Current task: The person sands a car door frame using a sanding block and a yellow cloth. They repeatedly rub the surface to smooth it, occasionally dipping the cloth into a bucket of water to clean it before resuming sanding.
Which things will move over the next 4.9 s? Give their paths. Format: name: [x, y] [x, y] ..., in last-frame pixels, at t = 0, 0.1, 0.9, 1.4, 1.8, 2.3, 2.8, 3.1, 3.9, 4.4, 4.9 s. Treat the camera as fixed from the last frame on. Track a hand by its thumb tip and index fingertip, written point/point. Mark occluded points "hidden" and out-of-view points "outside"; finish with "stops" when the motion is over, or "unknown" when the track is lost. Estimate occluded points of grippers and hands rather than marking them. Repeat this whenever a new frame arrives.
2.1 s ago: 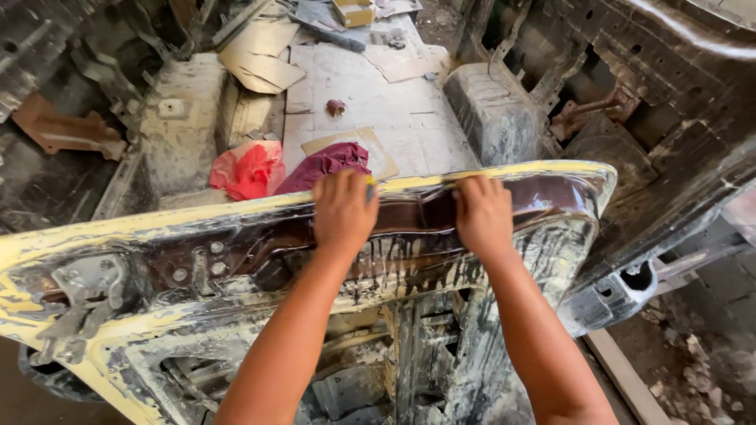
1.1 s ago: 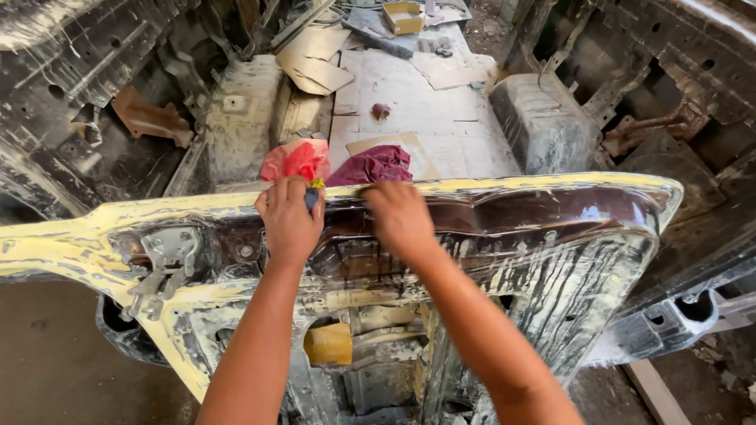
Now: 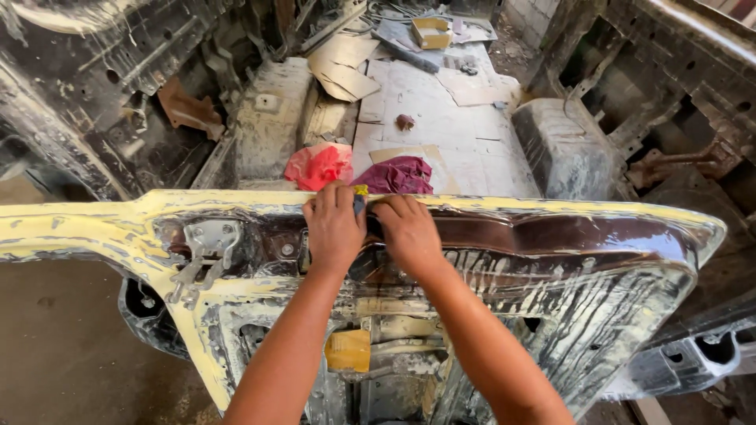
yellow and grey cloth: [360, 196] [359, 196] [356, 199] [358, 196] [359, 197] [359, 197] [358, 196] [357, 198] [389, 186] [312, 188] [314, 192]
black sanding block: [374, 207] [430, 204] [376, 206] [387, 202] [441, 203] [452, 203] [469, 203] [377, 211] [503, 214] [357, 203] [343, 201]
left hand: [361, 207]/[349, 191] [362, 206]/[349, 191] [359, 211]/[347, 192] [360, 208]/[349, 189] [360, 208]/[348, 190] [362, 208]/[349, 191] [362, 206]/[348, 190] [363, 203]/[347, 190] [387, 196]/[383, 172] [320, 195]/[306, 177] [319, 199]/[305, 180]
right hand: [391, 222]/[381, 209] [437, 217]/[430, 206] [381, 217]/[376, 205] [392, 216]/[386, 203] [442, 209]/[441, 203] [449, 209]/[449, 203] [467, 206]/[466, 202] [386, 227]/[378, 214] [503, 218]/[506, 211] [366, 219]/[355, 204] [359, 213]/[350, 202]

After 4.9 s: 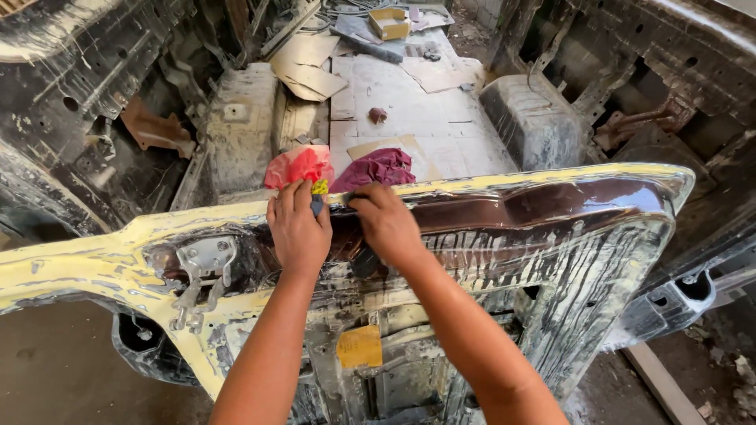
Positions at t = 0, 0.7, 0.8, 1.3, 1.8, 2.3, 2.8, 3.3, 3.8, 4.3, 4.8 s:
yellow and grey cloth: [319, 194] [321, 194] [333, 192] [372, 189] [374, 190] [373, 189] [372, 190] [444, 184] [431, 185] [430, 191] [431, 192]
black sanding block: [351, 198] [441, 188] [477, 183] [469, 189] [443, 190] [399, 193] [392, 194] [485, 185] [493, 175] [554, 177] [568, 181]
left hand: [324, 200]/[308, 182] [327, 199]/[312, 181] [338, 198]/[323, 179] [375, 194]/[362, 174] [377, 198]/[365, 176] [374, 204]/[364, 176] [375, 200]/[364, 177] [446, 201]/[436, 167] [428, 190]/[417, 164] [427, 197]/[416, 170] [429, 198]/[417, 173]
right hand: [369, 209]/[358, 199] [444, 197]/[439, 191] [473, 189]/[473, 184] [470, 194]/[471, 192] [449, 199]/[448, 193] [410, 207]/[401, 194] [403, 205]/[397, 194] [496, 195]/[494, 183] [499, 184]/[496, 180] [553, 180]/[554, 173] [559, 188]/[559, 182]

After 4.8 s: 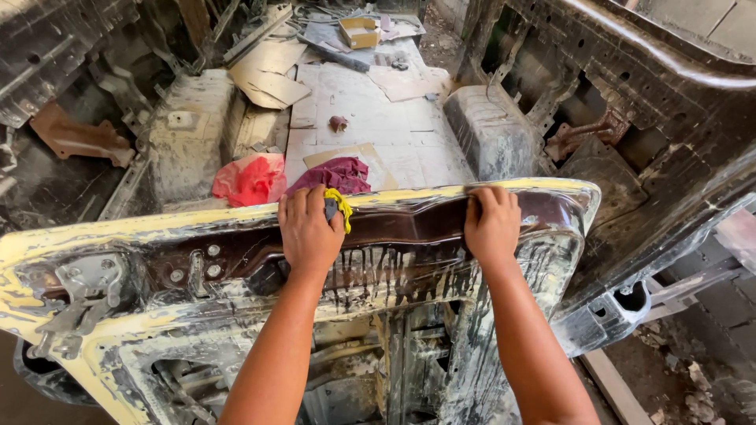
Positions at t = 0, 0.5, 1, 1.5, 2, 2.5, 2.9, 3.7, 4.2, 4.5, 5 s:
yellow and grey cloth: [335, 205] [335, 205] [335, 204] [337, 206] [335, 205] [464, 198] [407, 201] [375, 198] stops
black sanding block: [471, 195] [458, 196] [391, 206] [366, 205] [417, 194] [524, 191] [526, 189] [476, 181] [509, 183] [441, 201] [443, 189]
left hand: [334, 211]/[320, 186] [332, 209]/[321, 187] [332, 209]/[320, 186] [337, 212]/[323, 185] [333, 212]/[320, 187] [468, 200]/[454, 170] [393, 206]/[391, 173] [366, 202]/[357, 179] stops
right hand: [463, 202]/[463, 196] [462, 203]/[456, 196] [401, 217]/[390, 205] [385, 213]/[373, 202] [427, 207]/[418, 196] [522, 195]/[524, 187] [524, 191]/[525, 186] [472, 192]/[471, 184] [506, 189]/[507, 180] [442, 216]/[437, 206] [449, 196]/[449, 189]

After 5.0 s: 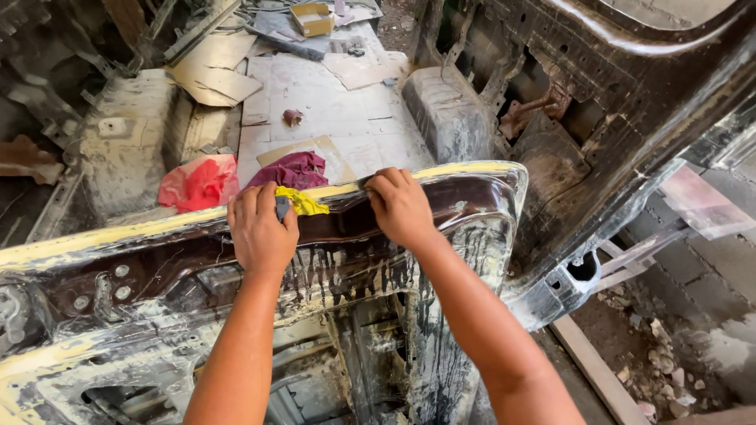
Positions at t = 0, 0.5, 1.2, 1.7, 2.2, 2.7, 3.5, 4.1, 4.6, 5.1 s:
yellow and grey cloth: [295, 203] [293, 202] [399, 186] [433, 186] [350, 196] stops
black sanding block: [367, 184] [425, 171] [458, 176] [499, 164] [406, 180] [405, 178] [496, 168] [509, 170] [421, 181] [394, 202]
left hand: [287, 206]/[271, 183] [286, 206]/[270, 184] [402, 196]/[388, 163] [422, 175]/[431, 151] [348, 200]/[334, 166] [350, 200]/[338, 169] [347, 201]/[334, 169] stops
right hand: [374, 191]/[374, 184] [424, 175]/[425, 171] [456, 180]/[456, 176] [491, 171]/[495, 163] [407, 199]/[404, 189] [406, 196]/[401, 185] [495, 179]/[496, 170] [503, 180]/[503, 170] [421, 194]/[418, 183] [384, 205]/[382, 196]

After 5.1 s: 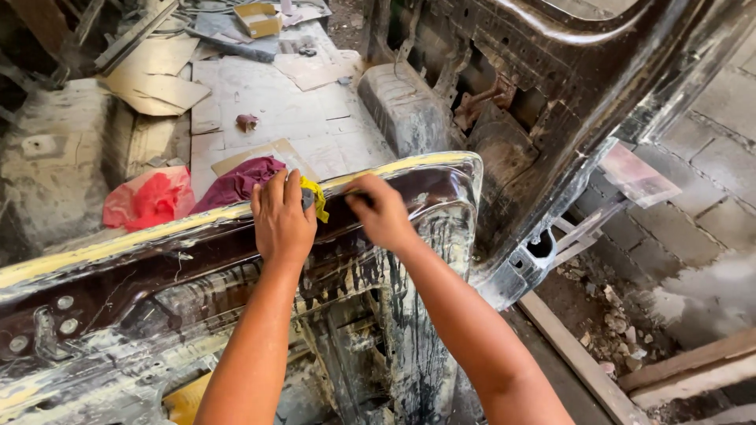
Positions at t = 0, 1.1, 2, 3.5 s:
yellow and grey cloth: [313, 196] [614, 414] outside outside
black sanding block: [358, 196] [640, 424] [729, 418] [729, 418]
left hand: [310, 201]/[296, 173] [623, 410]/[620, 394] outside outside
right hand: [349, 199]/[347, 191] [636, 421]/[637, 411] outside outside

